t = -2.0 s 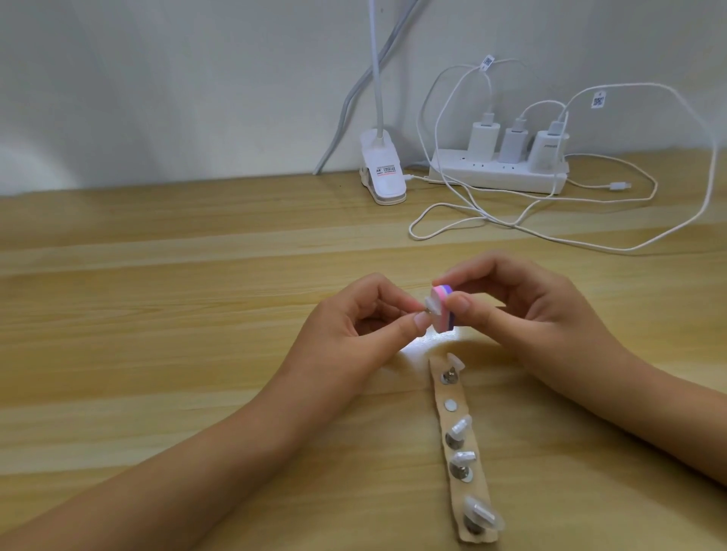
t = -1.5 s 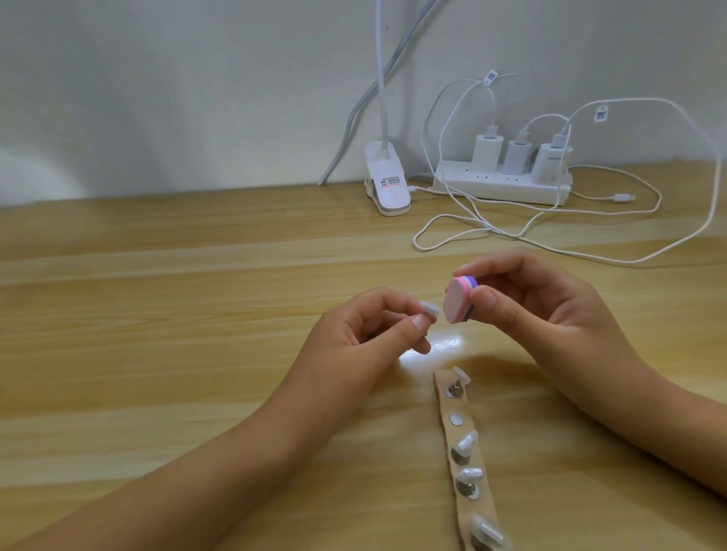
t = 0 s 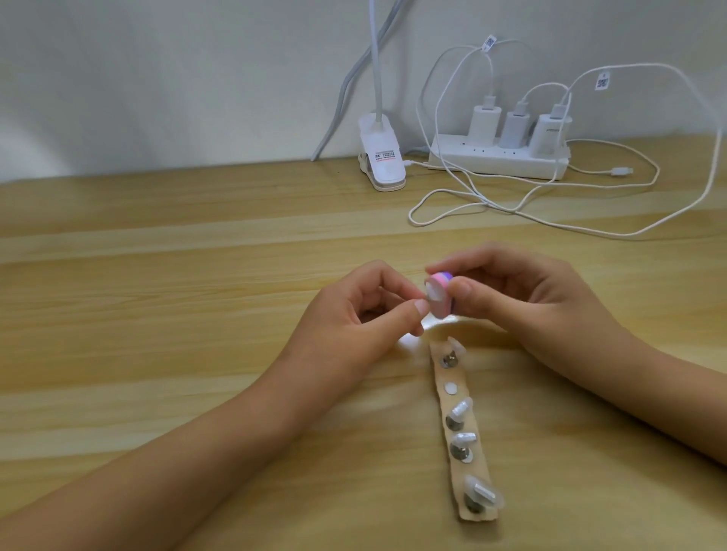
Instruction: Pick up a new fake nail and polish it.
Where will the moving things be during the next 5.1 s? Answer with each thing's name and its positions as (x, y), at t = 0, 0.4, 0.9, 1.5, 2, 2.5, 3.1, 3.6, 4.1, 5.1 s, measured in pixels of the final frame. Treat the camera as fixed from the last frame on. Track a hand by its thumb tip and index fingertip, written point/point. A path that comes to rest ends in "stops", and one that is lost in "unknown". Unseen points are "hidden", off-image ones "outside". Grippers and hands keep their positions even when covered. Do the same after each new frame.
pink and purple nail buffer: (440, 294) (449, 282) (457, 270) (465, 261) (463, 268) (465, 265) (478, 246) (456, 268) (452, 277) (449, 290)
fake nail on metal stand: (431, 294) (432, 295) (430, 290) (442, 321) (462, 376) (466, 384) stops
fake nail on metal stand: (458, 415) (458, 415) (458, 415) (458, 415) (458, 415) (466, 423) (407, 281) (431, 294) (429, 295) (433, 305)
left hand: (434, 303)/(428, 309) (431, 304)/(429, 304) (425, 299)/(427, 300) (452, 342)/(436, 328) (454, 378)/(452, 365) (462, 421)/(464, 412) (427, 296)/(414, 297) (438, 310)/(428, 303) (433, 307)/(426, 310) (429, 316)/(429, 317)
right hand: (459, 285)/(438, 265) (459, 279)/(442, 257) (478, 262)/(456, 240) (484, 252)/(464, 234) (481, 256)/(459, 240) (483, 253)/(460, 238) (500, 229)/(470, 224) (473, 257)/(456, 241) (466, 279)/(448, 257) (449, 286)/(438, 271)

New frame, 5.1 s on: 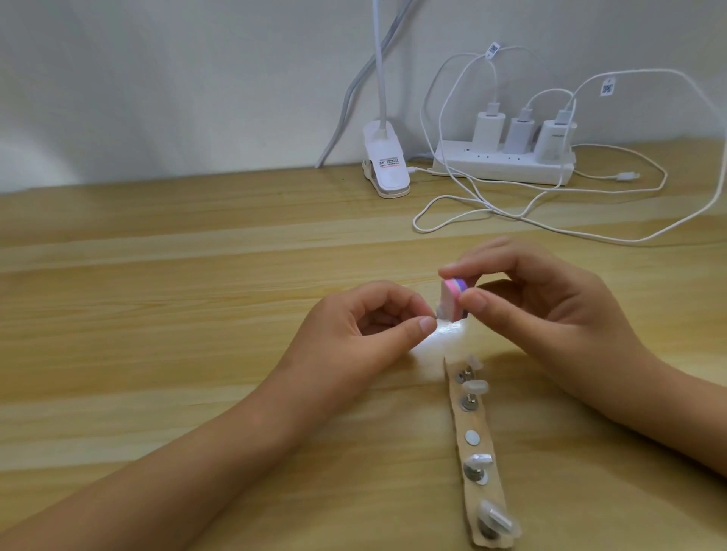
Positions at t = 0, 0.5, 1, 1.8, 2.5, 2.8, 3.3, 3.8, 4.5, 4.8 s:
pink and purple nail buffer: (454, 299) (448, 309) (447, 311) (456, 298) (453, 276) (445, 298) (451, 286) (450, 286) (452, 294) (449, 300)
fake nail on metal stand: (438, 314) (434, 315) (431, 312) (436, 309) (435, 303) (424, 299) (429, 302) (428, 301) (438, 313) (439, 315)
left hand: (434, 325)/(434, 326) (433, 322)/(433, 322) (430, 318)/(429, 316) (431, 322)/(434, 320) (432, 311)/(443, 312) (423, 308)/(438, 311) (426, 309)/(437, 315) (427, 309)/(435, 316) (435, 322)/(439, 324) (436, 317)/(439, 321)
right hand: (454, 295)/(443, 279) (444, 318)/(432, 292) (447, 318)/(433, 295) (448, 306)/(439, 282) (459, 293)/(441, 254) (443, 311)/(430, 279) (444, 305)/(437, 275) (444, 309)/(438, 278) (446, 308)/(427, 277) (446, 306)/(428, 271)

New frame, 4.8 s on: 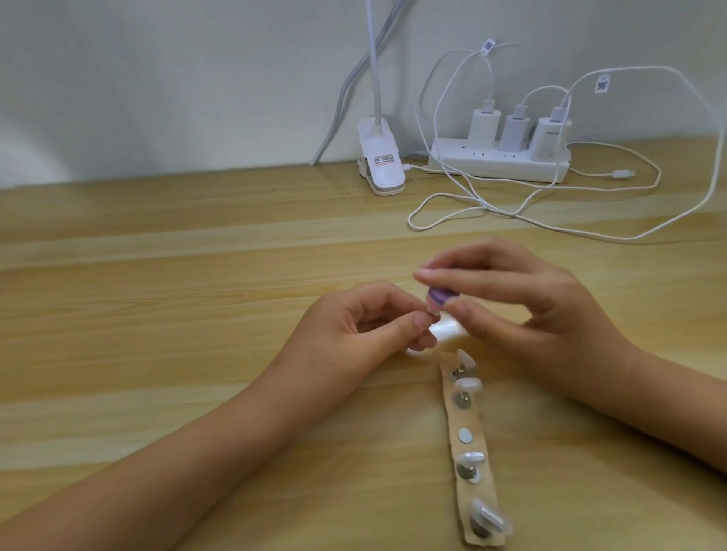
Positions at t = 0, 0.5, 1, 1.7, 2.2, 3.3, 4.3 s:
pink and purple nail buffer: (442, 298) (436, 304) (432, 315) (435, 305) (433, 324) (439, 301) (437, 298)
fake nail on metal stand: (432, 312) hidden hidden (420, 303) hidden hidden hidden
left hand: (429, 315)/(433, 319) (424, 312)/(431, 317) (429, 310)/(437, 317) (419, 308)/(426, 316) (428, 327)/(432, 335) (429, 321)/(434, 330) (424, 317)/(436, 330)
right hand: (440, 304)/(421, 268) (440, 310)/(417, 274) (438, 315)/(420, 284) (441, 316)/(431, 283) (439, 325)/(420, 310) (438, 317)/(439, 296) (438, 321)/(435, 298)

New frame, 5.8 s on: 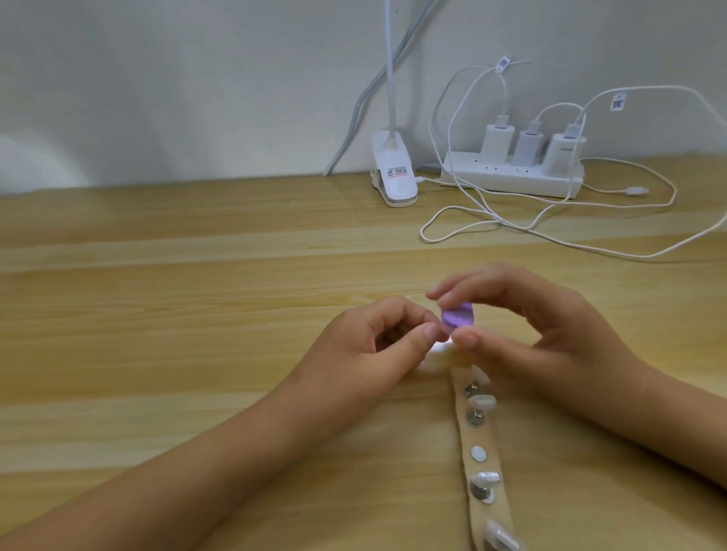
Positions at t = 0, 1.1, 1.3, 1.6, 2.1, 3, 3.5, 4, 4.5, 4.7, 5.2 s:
pink and purple nail buffer: (457, 315) (460, 322) (464, 308) (465, 325) (459, 320) (459, 292) (455, 301) (448, 305) (450, 302) (445, 310) (450, 298)
fake nail on metal stand: (445, 331) (442, 328) (447, 322) (451, 324) (441, 321) (438, 315) (441, 320) (438, 319) (431, 311) stops
left hand: (441, 329)/(450, 343) (435, 326)/(444, 339) (439, 328)/(449, 338) (447, 325)/(448, 332) (441, 329)/(432, 332) (437, 324)/(431, 326) (437, 326)/(443, 328) (432, 327)/(438, 327) (426, 320)/(433, 318) (429, 316)/(432, 315) (430, 321)/(427, 324)
right hand: (449, 325)/(445, 299) (451, 349)/(460, 310) (450, 339)/(468, 303) (456, 344)/(473, 309) (455, 343)/(465, 296) (455, 315)/(468, 279) (455, 312)/(444, 286) (446, 316)/(424, 281) (452, 326)/(434, 286) (444, 325)/(434, 288) (447, 318)/(436, 280)

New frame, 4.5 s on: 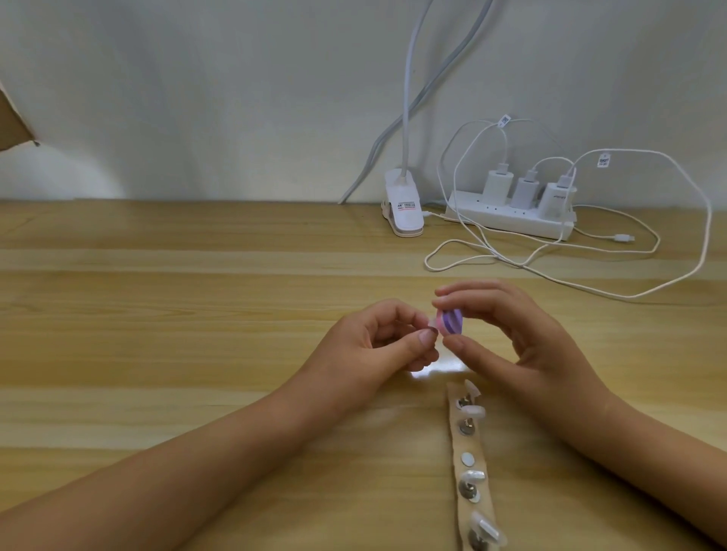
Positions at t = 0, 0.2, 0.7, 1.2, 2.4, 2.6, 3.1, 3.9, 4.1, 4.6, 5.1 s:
pink and purple nail buffer: (449, 322) (444, 328) (449, 318) (448, 333) (484, 299) (485, 300) (484, 299) (497, 286) (482, 296) (483, 286) (467, 309)
fake nail on metal stand: (433, 326) (430, 326) (432, 324) (440, 345) (489, 455) (481, 446) (494, 450) stops
fake nail on metal stand: (470, 482) (470, 482) (470, 482) (470, 482) (470, 482) (470, 482) (475, 488) (454, 348) (457, 355) (435, 319) (438, 322)
left hand: (427, 337)/(433, 336) (430, 334)/(433, 333) (431, 338)/(427, 340) (445, 354)/(442, 355) (481, 452)/(476, 442) (477, 445)/(475, 435) (471, 467)/(488, 458) (464, 374)/(450, 371) (464, 377)/(459, 366) (437, 336)/(449, 318) (439, 334)/(453, 326)
right hand: (449, 342)/(436, 307) (443, 341)/(436, 308) (445, 335)/(438, 302) (445, 345)/(426, 324) (475, 303)/(463, 291) (490, 301)/(463, 289) (490, 302)/(463, 289) (508, 268)/(477, 267) (496, 299)/(477, 281) (505, 268)/(463, 264) (466, 329)/(454, 289)

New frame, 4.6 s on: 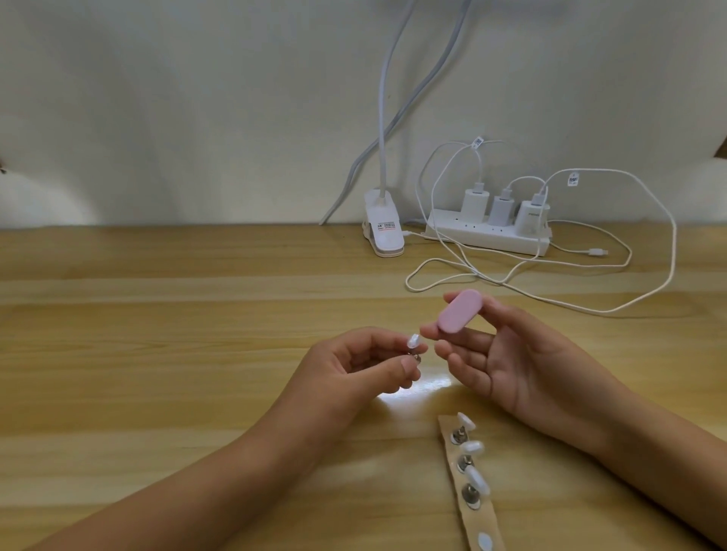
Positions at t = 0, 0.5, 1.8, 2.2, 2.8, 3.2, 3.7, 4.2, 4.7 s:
pink and purple nail buffer: (460, 311) (445, 335) (438, 356) (433, 378) (441, 362) (435, 380) (443, 371) (432, 364) (435, 358)
fake nail on metal stand: (413, 347) (417, 350) (429, 368) (432, 374) (437, 383) hidden hidden hidden hidden
left hand: (416, 365)/(427, 345) (418, 362)/(432, 352) (424, 372)/(437, 377) (432, 381)/(444, 388) (438, 392)/(447, 398) (438, 395)/(444, 405) (433, 388)/(443, 392) (425, 378)/(434, 385) (424, 374)/(419, 370)
right hand: (480, 293)/(440, 288) (444, 356)/(431, 315) (440, 373)/(421, 342) (438, 379)/(412, 348) (453, 381)/(435, 364) (441, 389)/(429, 373) (440, 380)/(419, 346) (439, 377)/(419, 352) (442, 376)/(431, 345)

